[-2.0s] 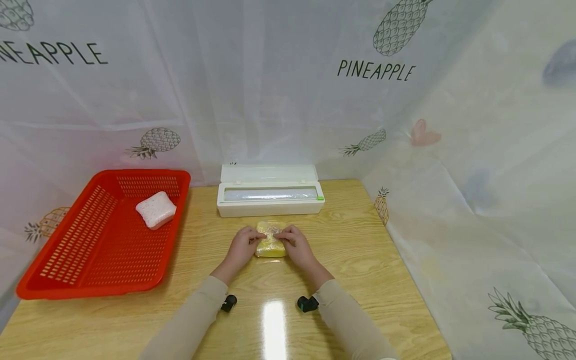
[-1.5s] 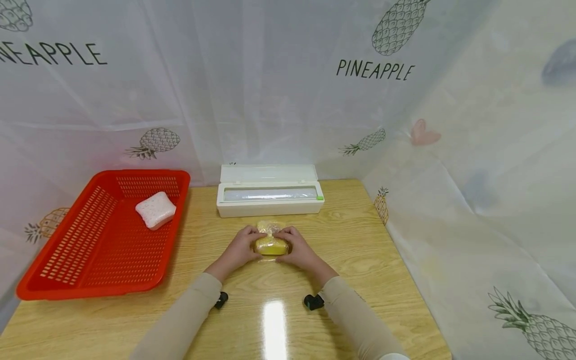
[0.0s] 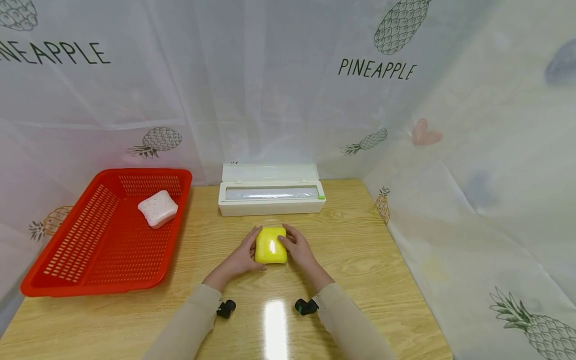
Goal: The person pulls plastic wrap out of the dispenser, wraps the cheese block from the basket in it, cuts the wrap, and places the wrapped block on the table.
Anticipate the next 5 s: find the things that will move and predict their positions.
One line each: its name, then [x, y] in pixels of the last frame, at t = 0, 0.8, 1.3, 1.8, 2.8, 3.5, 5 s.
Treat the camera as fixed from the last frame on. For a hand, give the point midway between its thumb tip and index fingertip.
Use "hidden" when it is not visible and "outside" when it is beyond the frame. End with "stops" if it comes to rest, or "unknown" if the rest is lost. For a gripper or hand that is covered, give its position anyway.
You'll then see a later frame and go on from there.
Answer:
yellow wrapped cheese block: [271, 245] [272, 245] [299, 247] [331, 239] [361, 231] [360, 225] [360, 225]
left hand: [264, 249] [266, 249] [289, 249] [308, 242] [283, 235] [245, 209] [234, 193]
right hand: [281, 232] [284, 247] [305, 249] [340, 240] [373, 234] [340, 206] [302, 194]

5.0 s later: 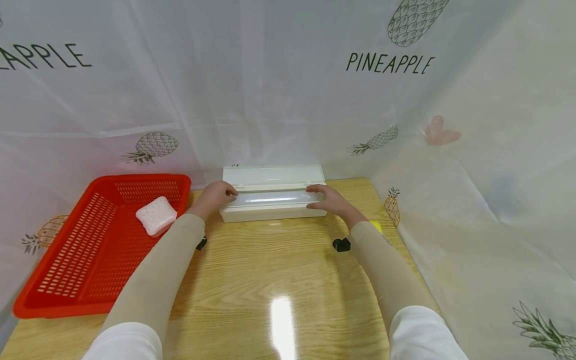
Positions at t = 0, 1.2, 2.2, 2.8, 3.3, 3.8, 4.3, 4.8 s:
clear plastic wrap sheet: hidden [275, 193] [276, 188] [276, 181] [275, 174] [275, 167] [274, 158] [279, 157]
left hand: [235, 198] [230, 191] [232, 187] [228, 172] [224, 158] [219, 141] [214, 122] [212, 124]
right hand: [308, 198] [317, 191] [319, 185] [324, 171] [329, 155] [334, 140] [343, 122] [356, 121]

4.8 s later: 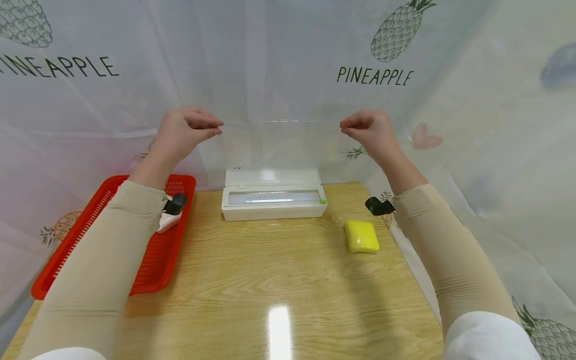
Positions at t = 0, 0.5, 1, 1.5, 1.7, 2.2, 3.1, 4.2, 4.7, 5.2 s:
clear plastic wrap sheet: [276, 155] [279, 176] [281, 210] [280, 241] [280, 247] [278, 253] stops
left hand: [220, 126] [219, 165] [214, 227] [215, 287] [218, 304] [226, 320] [231, 320] [177, 213] [162, 216] [159, 223]
right hand: [344, 125] [353, 155] [364, 214] [361, 271] [355, 288] [343, 300] [333, 300] [290, 244] [262, 254] [249, 261]

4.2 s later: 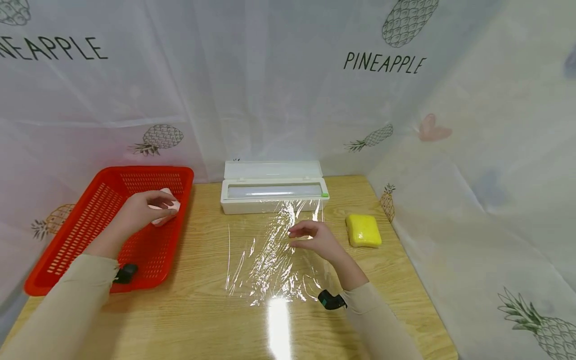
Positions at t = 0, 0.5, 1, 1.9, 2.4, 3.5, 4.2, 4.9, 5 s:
white cheese block: [162, 206] [162, 207] [161, 205] [156, 196] [169, 188] [264, 253] [282, 255] [283, 267] [281, 267]
left hand: [173, 207] [159, 210] [156, 216] [148, 203] [161, 197] [251, 262] [264, 258] [265, 273] [265, 273]
right hand: [291, 241] [262, 250] [249, 257] [239, 247] [243, 244] [279, 243] [297, 259] [295, 270] [294, 270]

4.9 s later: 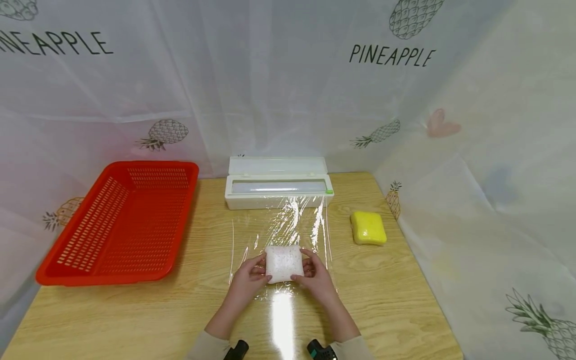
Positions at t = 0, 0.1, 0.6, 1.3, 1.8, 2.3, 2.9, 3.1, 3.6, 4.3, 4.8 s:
left hand: [267, 269] [267, 269] [264, 265] [261, 267] [244, 293] [232, 305] [230, 305] [229, 301] [229, 277] [236, 272] [237, 271]
right hand: [297, 266] [296, 266] [294, 261] [303, 260] [329, 287] [332, 295] [336, 293] [338, 287] [338, 264] [327, 257] [327, 259]

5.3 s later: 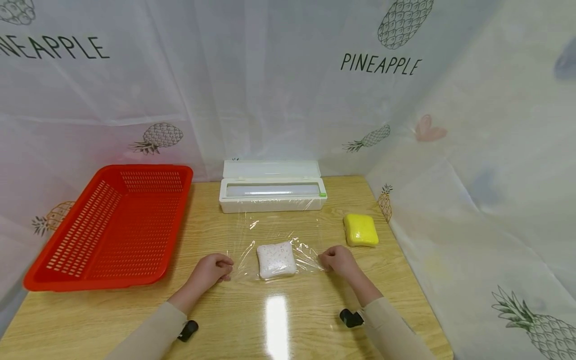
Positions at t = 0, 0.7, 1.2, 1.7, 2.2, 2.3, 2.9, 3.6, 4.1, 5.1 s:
white cheese block: [276, 260] [276, 260] [276, 260] [276, 260] [275, 259] [275, 259] [275, 257] [276, 246] [274, 236] [274, 230]
clear plastic wrap sheet: [275, 240] [275, 240] [276, 240] [276, 240] [275, 239] [275, 239] [275, 235] [275, 229] [274, 224] [274, 219]
left hand: [230, 270] [251, 287] [238, 285] [260, 285] [271, 282] [270, 281] [270, 276] [268, 253] [269, 239] [267, 229]
right hand: [323, 262] [301, 275] [314, 274] [294, 275] [285, 279] [284, 278] [283, 273] [282, 257] [280, 239] [280, 231]

